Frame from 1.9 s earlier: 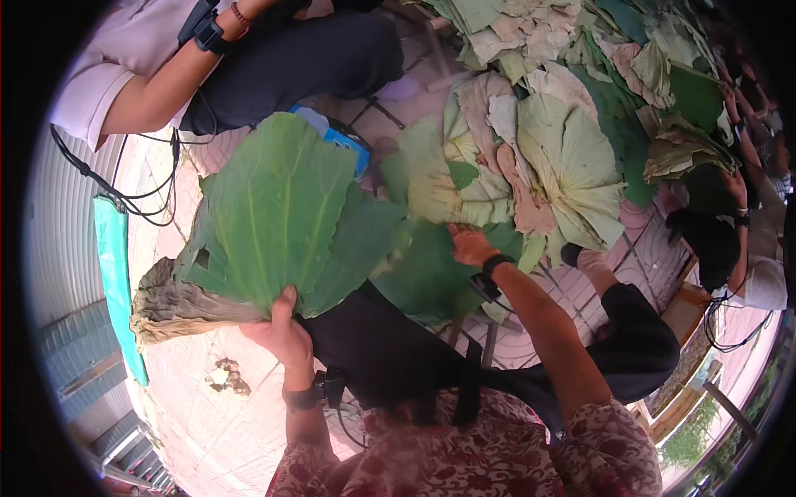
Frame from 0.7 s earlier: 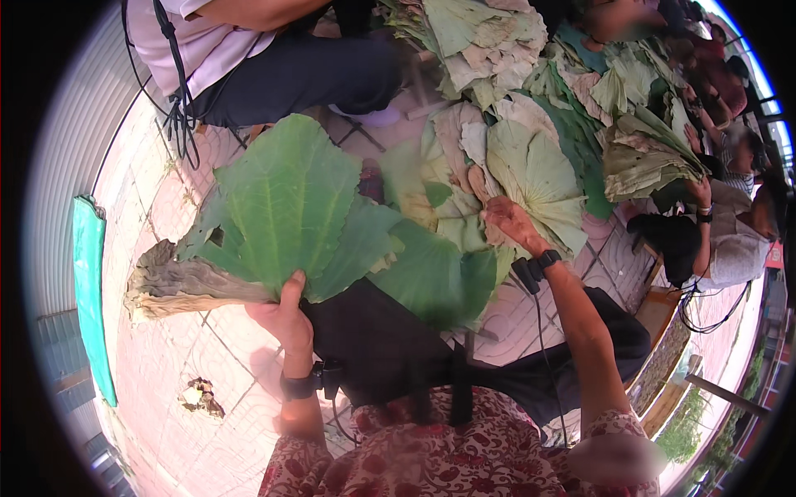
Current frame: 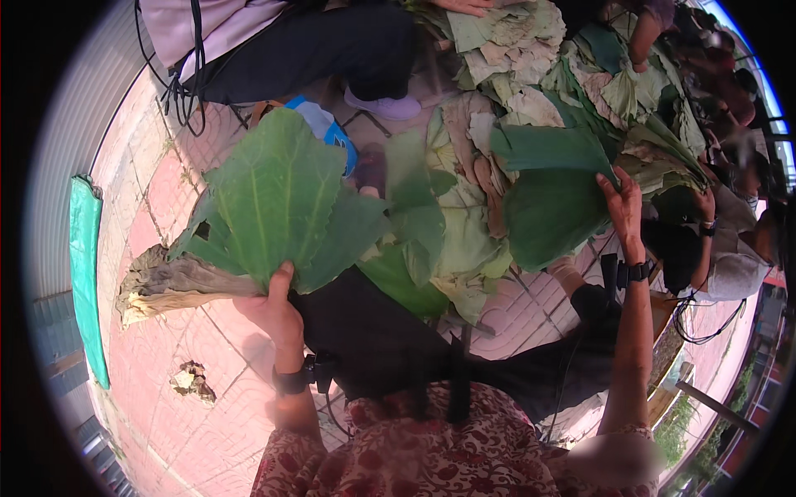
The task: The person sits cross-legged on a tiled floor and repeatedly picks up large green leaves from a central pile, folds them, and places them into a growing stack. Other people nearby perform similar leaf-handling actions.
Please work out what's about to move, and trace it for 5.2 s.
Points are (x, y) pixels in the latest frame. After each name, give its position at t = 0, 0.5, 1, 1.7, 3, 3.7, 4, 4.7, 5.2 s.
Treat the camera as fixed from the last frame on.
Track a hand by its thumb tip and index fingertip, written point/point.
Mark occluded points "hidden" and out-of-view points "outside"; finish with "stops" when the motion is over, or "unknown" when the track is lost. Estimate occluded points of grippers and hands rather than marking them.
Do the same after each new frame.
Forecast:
bunch of green and dried lotus leaves: (261, 214) (271, 211) (269, 210) (267, 206) (266, 207) (264, 214) (264, 208) (276, 205) (267, 212)
dark green folded lotus leaf: (553, 193) (559, 163) (547, 180) (547, 180) hidden hidden hidden hidden hidden
large pale green lotus leaf: (442, 230) (442, 230) (451, 212) (485, 225) (561, 131) (545, 166) (545, 166) hidden hidden
green lotus leaf with pale underside: hidden hidden hidden hidden (480, 222) (481, 204) (495, 212) (562, 151) (590, 146)
right hand: (601, 175)/(609, 168) (529, 190)/(534, 166) (455, 267)/(452, 244) (459, 282)/(454, 252) (549, 194)/(549, 176) (467, 235)/(466, 219) (500, 239)/(501, 233) (544, 191)/(542, 190) (470, 228)/(477, 217)

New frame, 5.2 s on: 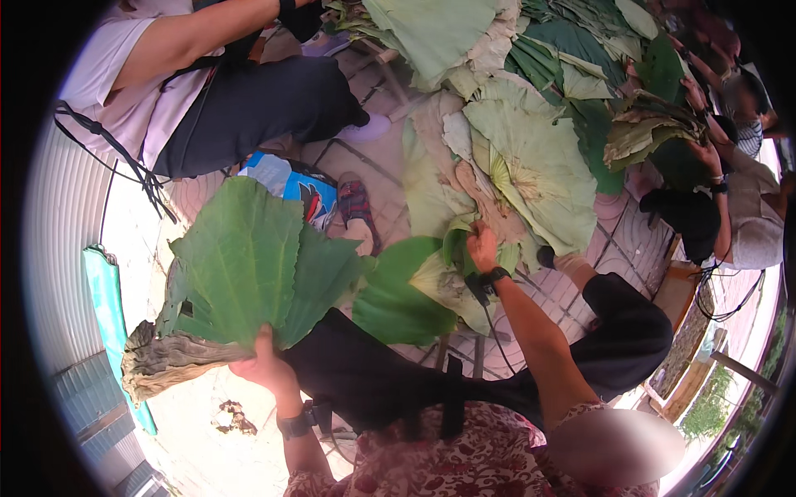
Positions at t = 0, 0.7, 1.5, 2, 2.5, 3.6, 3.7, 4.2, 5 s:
folded light green lotus leaf: (463, 246) (535, 192) (529, 157) (529, 157) (529, 157) (529, 157) (529, 157) hidden hidden
pale yellowish lotus leaf: (445, 288) (445, 288) (451, 283) (452, 272) (434, 301) (545, 164) (552, 161) (532, 145) (528, 153)
right hand: (465, 235)/(471, 222) (525, 168)/(526, 155) (495, 258)/(493, 248) (435, 280)/(422, 262) (444, 284)/(442, 275) (530, 190)/(528, 189) (540, 183)/(539, 183) (530, 184)/(526, 182) (486, 271)/(477, 262)

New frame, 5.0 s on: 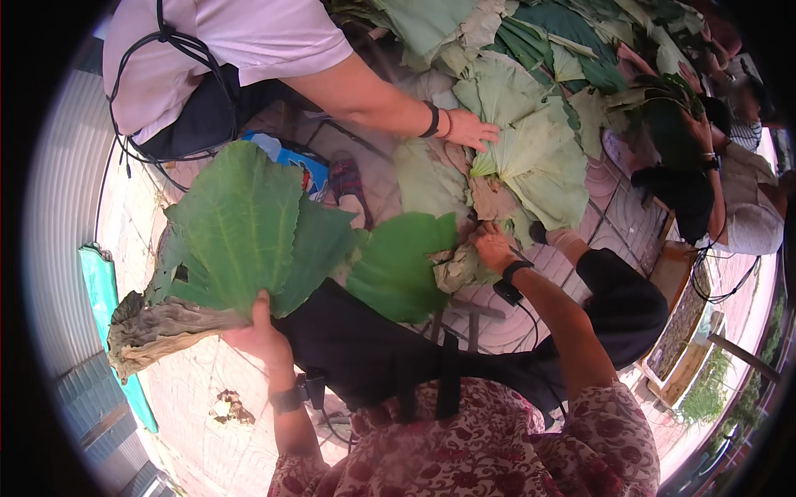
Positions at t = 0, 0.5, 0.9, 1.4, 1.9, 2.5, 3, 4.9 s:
bunch of green and dried lotus leaves: (241, 244) (239, 245) (239, 243) (237, 242) (236, 246) (239, 241) (236, 245) (226, 256)
withered brownish lotus leaf: (460, 265) (452, 245) (476, 200) (529, 122) (455, 99) stops
round bright green lotus leaf: (400, 265) (400, 265) (400, 265) (400, 265) (400, 265) (400, 265) (400, 265) (488, 176)
small light green leaf piece: hidden (427, 242) (427, 242) (427, 242) (427, 242) (471, 223) (457, 247) hidden
left hand: (259, 292)/(245, 285) (259, 291)/(243, 284) (260, 291)/(245, 284) (265, 289)/(249, 283) (259, 293)/(249, 291) (261, 292)/(250, 285) (262, 287)/(254, 284) (276, 285)/(269, 284)
right hand: (481, 248)/(473, 239) (461, 216)/(465, 219) (506, 199)/(503, 205) (587, 93)/(590, 106) (499, 175)/(496, 175) (487, 236)/(485, 223) (476, 250)/(472, 247) (558, 157)/(564, 151)

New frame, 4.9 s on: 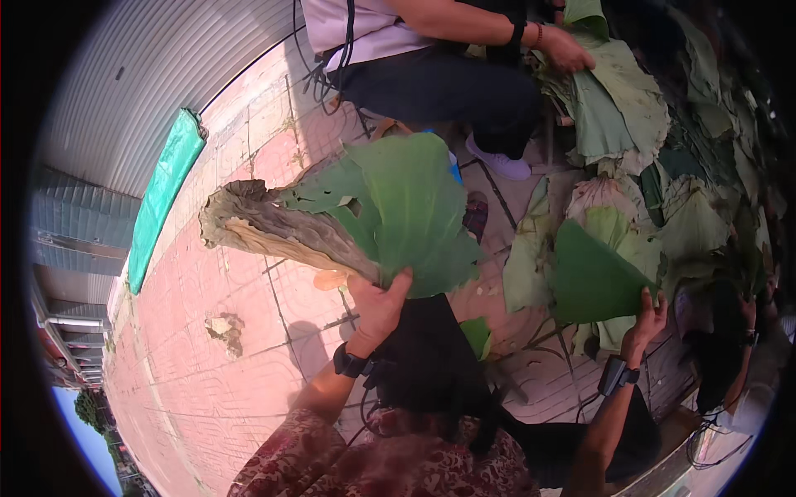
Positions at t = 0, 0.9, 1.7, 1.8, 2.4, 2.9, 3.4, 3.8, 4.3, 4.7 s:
bunch of green and dried lotus leaves: (379, 217) (395, 215) (401, 216) (400, 213) (401, 210) (393, 212) (399, 216) (399, 213) (377, 221) (408, 215)
round bright green lotus leaf: (595, 280) (628, 261) (628, 261) (628, 261) (628, 261) hidden hidden hidden hidden hidden
green lotus leaf with pale underside: (527, 258) (531, 259) (535, 248) (536, 255) (667, 207) (625, 239) (619, 237) stops
small green leaf piece: (475, 335) (475, 335) (475, 335) (475, 335) (475, 335) (475, 335) (469, 337) (539, 293) (637, 269) (642, 254)
left hand: (410, 268)/(401, 263) (396, 268)/(385, 261) (398, 264)/(387, 257) (400, 264)/(389, 257) (401, 263)/(392, 256) (394, 265)/(384, 253) (396, 263)/(383, 251) (404, 263)/(395, 254) (413, 271)/(406, 265) (421, 280)/(409, 270)
right hand: (646, 290)/(651, 287) (522, 317)/(520, 300) (533, 298)/(533, 286) (531, 303)/(531, 289) (729, 182)/(729, 172) (599, 305)/(599, 289) (469, 353)/(470, 344) (539, 308)/(539, 301) (645, 279)/(649, 264) (640, 262)/(650, 239)

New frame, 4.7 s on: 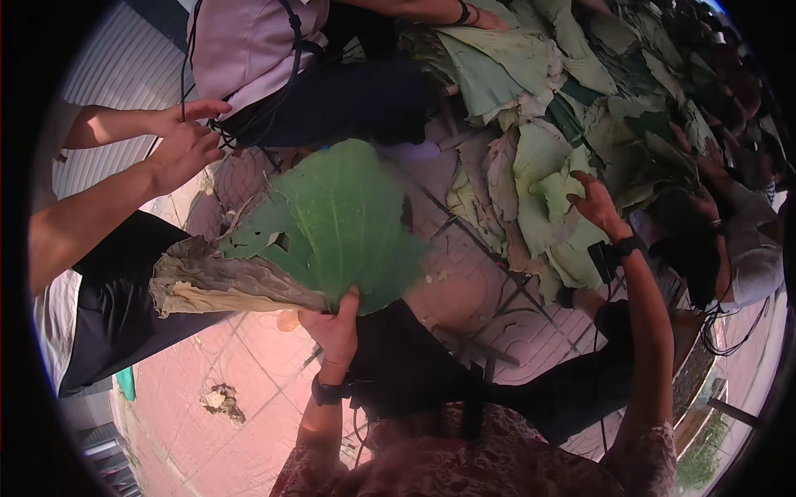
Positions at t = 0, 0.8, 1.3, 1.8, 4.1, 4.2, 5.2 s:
bunch of green and dried lotus leaves: (321, 234) (439, 201) (520, 199) (555, 220) (581, 242) (589, 243) (510, 182)
small dark folding stool: (483, 358) (468, 352) (463, 375) (476, 333) (482, 337) stops
left hand: (352, 288)/(340, 283) (447, 242)/(441, 228) (502, 236)/(500, 222) (526, 240)/(525, 224) (543, 250)/(548, 232) (551, 251)/(556, 234) (521, 207)/(518, 211)
right hand: (571, 197)/(574, 172) (452, 362)/(450, 368) (430, 384)/(432, 385) (461, 308)/(462, 307) (681, 362)/(679, 355) (683, 350)/(681, 343) (532, 256)/(534, 209)

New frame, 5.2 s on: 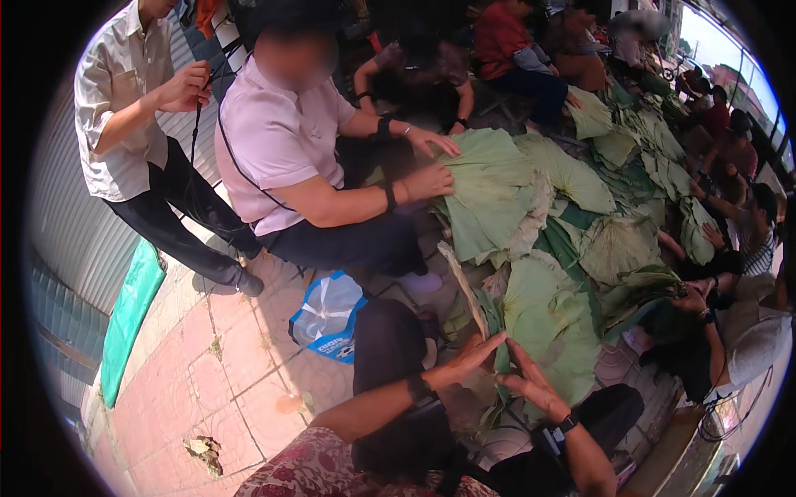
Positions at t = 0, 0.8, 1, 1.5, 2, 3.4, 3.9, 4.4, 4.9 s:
bunch of green and dried lotus leaves: (488, 317) (512, 321) (504, 304) (519, 341) (464, 304) (512, 226) (468, 179) stops
yellow-green folded lotus leaf: hidden hidden (551, 347) (543, 361) (576, 344) (542, 336) stops
left hand: (501, 337)/(502, 339) (528, 353)/(531, 351) (518, 346)/(518, 342) (513, 371)/(517, 356) (452, 319)/(452, 303) (473, 297)/(469, 291) (486, 319)/(485, 318) (494, 295)/(494, 296) (412, 320)/(410, 301)
right hand: (502, 380)/(511, 339) (546, 371)/(540, 342) (542, 357)/(538, 341) (533, 371)/(527, 364) (596, 347)/(592, 343) (543, 344)/(533, 343) (575, 362)/(567, 365) (613, 303)/(607, 305) (604, 328)/(604, 333)

